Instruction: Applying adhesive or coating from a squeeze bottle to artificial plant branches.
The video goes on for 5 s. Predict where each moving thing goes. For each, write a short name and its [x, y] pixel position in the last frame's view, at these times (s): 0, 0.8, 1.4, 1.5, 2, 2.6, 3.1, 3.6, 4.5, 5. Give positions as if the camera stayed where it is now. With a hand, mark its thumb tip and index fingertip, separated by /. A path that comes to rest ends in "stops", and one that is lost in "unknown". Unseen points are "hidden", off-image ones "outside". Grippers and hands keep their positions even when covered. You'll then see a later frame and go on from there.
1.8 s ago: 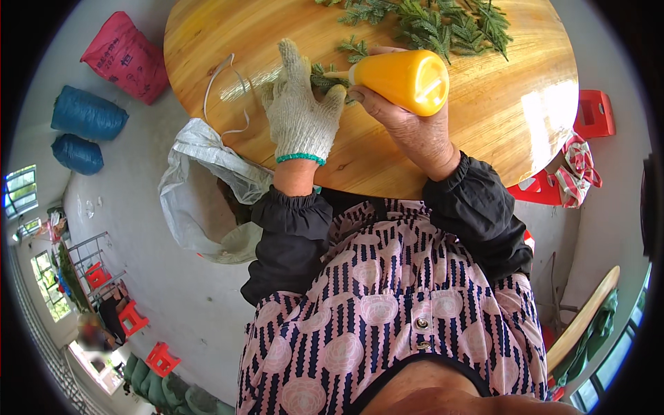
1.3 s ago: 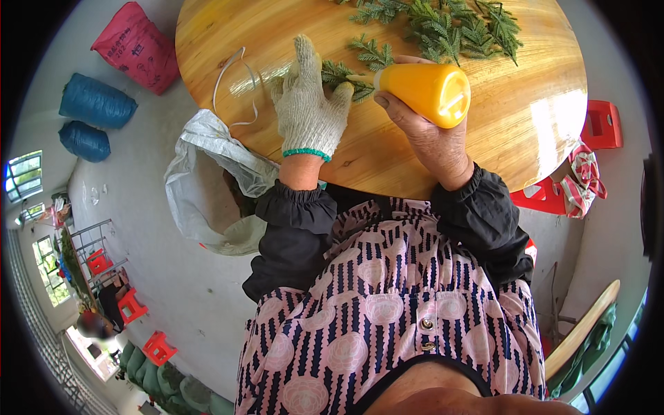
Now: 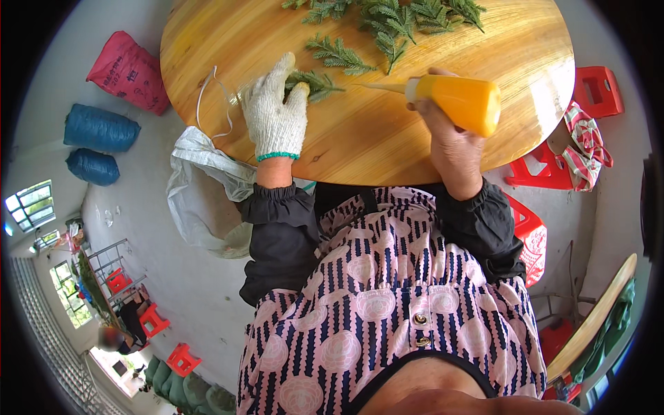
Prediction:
yellow squeeze bottle: [454, 101] [514, 104] [518, 111] [516, 110] [514, 109] [510, 109] [483, 103] [476, 105] [473, 124] [469, 129]
green artificial fir sprig: [312, 84] [254, 133] hidden hidden hidden hidden hidden hidden hidden hidden
green artificial fir sprig: [338, 56] [254, 108] hidden hidden hidden hidden hidden hidden hidden hidden
green artificial fir sprig: [390, 48] [390, 48] [390, 48] [390, 48] [362, 78] [373, 83] [405, 85] [403, 86] [397, 90] [396, 92]
left hand: [301, 90]/[288, 62] [256, 152]/[236, 121] [234, 143]/[218, 123] [327, 87]/[311, 55] [368, 112]/[336, 71] [370, 84]/[353, 32] [405, 87]/[383, 33] [405, 87]/[386, 40] [384, 84]/[386, 50] [386, 83]/[385, 51]
right hand: [416, 103]/[430, 74] [513, 97]/[500, 82] [513, 104]/[505, 91] [511, 102]/[503, 89] [509, 101]/[501, 89] [491, 100]/[490, 80] [434, 98]/[459, 68] [427, 104]/[453, 74] [422, 122]/[441, 113] [418, 131]/[433, 122]

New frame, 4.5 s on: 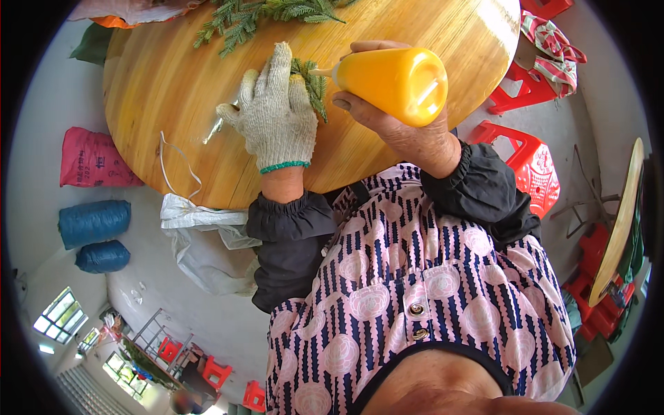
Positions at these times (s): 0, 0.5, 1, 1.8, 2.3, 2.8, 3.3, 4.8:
yellow squeeze bottle: [391, 83] [392, 89] [403, 114] [395, 123] [398, 138] [406, 160] [421, 144] [475, 59]
green artificial fir sprig: [311, 83] [311, 85] [308, 86] [302, 86] [299, 87] [294, 87] [287, 86] hidden
left hand: [298, 82]/[282, 50] [300, 81]/[283, 50] [295, 80]/[282, 48] [292, 85]/[277, 52] [288, 84]/[273, 53] [283, 86]/[269, 51] [274, 84]/[259, 52] [240, 20]/outside
right hand: [337, 107]/[343, 93] [341, 118]/[342, 105] [348, 131]/[355, 108] [343, 140]/[359, 97] [346, 148]/[360, 111] [355, 171]/[368, 116] [364, 165]/[378, 113] [463, 53]/[443, 35]

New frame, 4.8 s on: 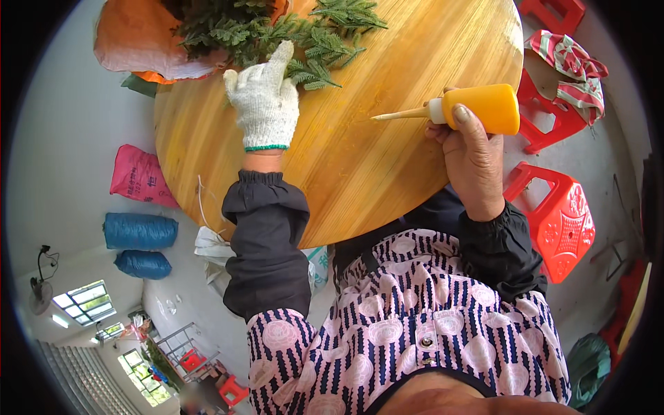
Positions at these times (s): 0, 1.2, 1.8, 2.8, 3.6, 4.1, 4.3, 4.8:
yellow squeeze bottle: [477, 109] [382, 101] [376, 102] [408, 94] [400, 104] [422, 110] [435, 112] [451, 113]
left hand: [288, 82]/[290, 45] [314, 160]/[294, 112] [321, 158]/[299, 112] [312, 162]/[297, 118] [340, 156]/[297, 119] [335, 157]/[300, 123] [333, 157]/[297, 123] [324, 159]/[290, 125]
right hand: [464, 106]/[450, 90] [344, 146]/[348, 109] [346, 149]/[343, 120] [372, 128]/[374, 99] [358, 143]/[356, 110] [381, 144]/[379, 109] [395, 137]/[395, 106] [416, 131]/[417, 105]

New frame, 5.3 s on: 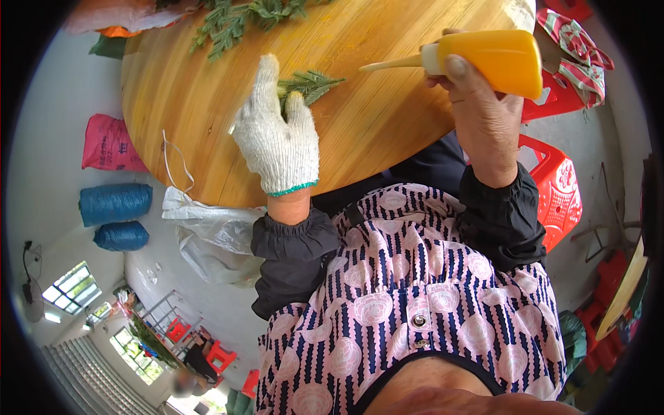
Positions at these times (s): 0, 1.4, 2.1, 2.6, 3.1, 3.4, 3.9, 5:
yellow squeeze bottle: [486, 62] [479, 45] [488, 53] [428, 110] [434, 118] [441, 107] [450, 113] [458, 168]
green artificial fir sprig: hidden [210, 23] [301, 103] [319, 107] [327, 112] [335, 113] [348, 123] [350, 124]
left hand: [298, 99]/[271, 61] [195, 49]/[183, 34] [262, 138]/[250, 112] [295, 142]/[254, 107] [302, 143]/[257, 112] [309, 146]/[278, 110] [313, 153]/[279, 116] [316, 154]/[291, 117]
right hand: [461, 60]/[453, 38] [462, 41]/[446, 26] [481, 48]/[457, 27] [367, 143]/[373, 101] [369, 151]/[367, 134] [382, 146]/[384, 118] [406, 133]/[410, 92] [398, 183]/[402, 150]

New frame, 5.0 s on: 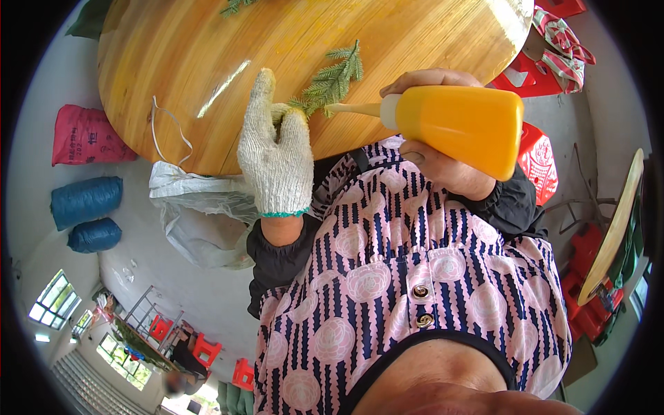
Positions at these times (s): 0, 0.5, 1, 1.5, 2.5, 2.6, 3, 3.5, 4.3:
yellow squeeze bottle: [456, 124] [447, 112] [456, 112] [454, 102] [486, 74] [470, 61] [452, 72] [447, 76] [479, 59]
left hand: [293, 116]/[265, 77] [290, 119]/[265, 77] [289, 121]/[265, 79] [290, 122]/[266, 81] [284, 119]/[264, 78] [280, 117]/[262, 77] [313, 98]/[290, 49] [318, 104]/[297, 55] [302, 110]/[287, 64]
right hand: [389, 143]/[396, 104] [390, 124]/[383, 95] [378, 130]/[389, 102] [378, 130]/[389, 100] [428, 85]/[428, 46] [414, 84]/[418, 45] [396, 99]/[399, 60] [390, 102]/[390, 74] [432, 70]/[434, 41]

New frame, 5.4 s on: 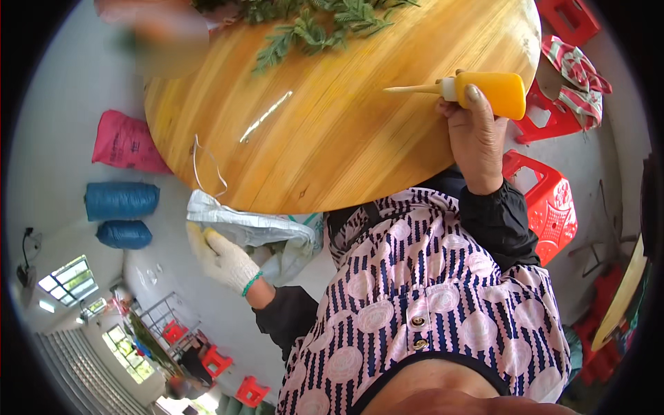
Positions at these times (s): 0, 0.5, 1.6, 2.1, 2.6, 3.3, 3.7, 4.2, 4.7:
yellow squeeze bottle: [488, 93] [471, 91] [358, 63] [357, 63] [377, 45] [410, 38] [425, 29] [417, 26] [418, 29]
green artificial fir sprig: [274, 49] [260, 50] [298, 94] [298, 94] [299, 98] [298, 101] [268, 129] [233, 259] hidden
left hand: [212, 231]/[197, 225] [256, 69]/[236, 46] [270, 122]/[252, 101] [271, 123]/[252, 102] [270, 128]/[252, 105] [267, 134]/[246, 108] [238, 163]/[217, 135] [216, 275]/[207, 264] [243, 50]/[237, 35]
right hand: [473, 88]/[465, 73] [454, 92]/[443, 73] [320, 104]/[317, 65] [320, 96]/[323, 75] [336, 74]/[340, 56] [369, 55]/[372, 35] [398, 24]/[394, 26] [386, 27]/[386, 27] [379, 34]/[376, 43]

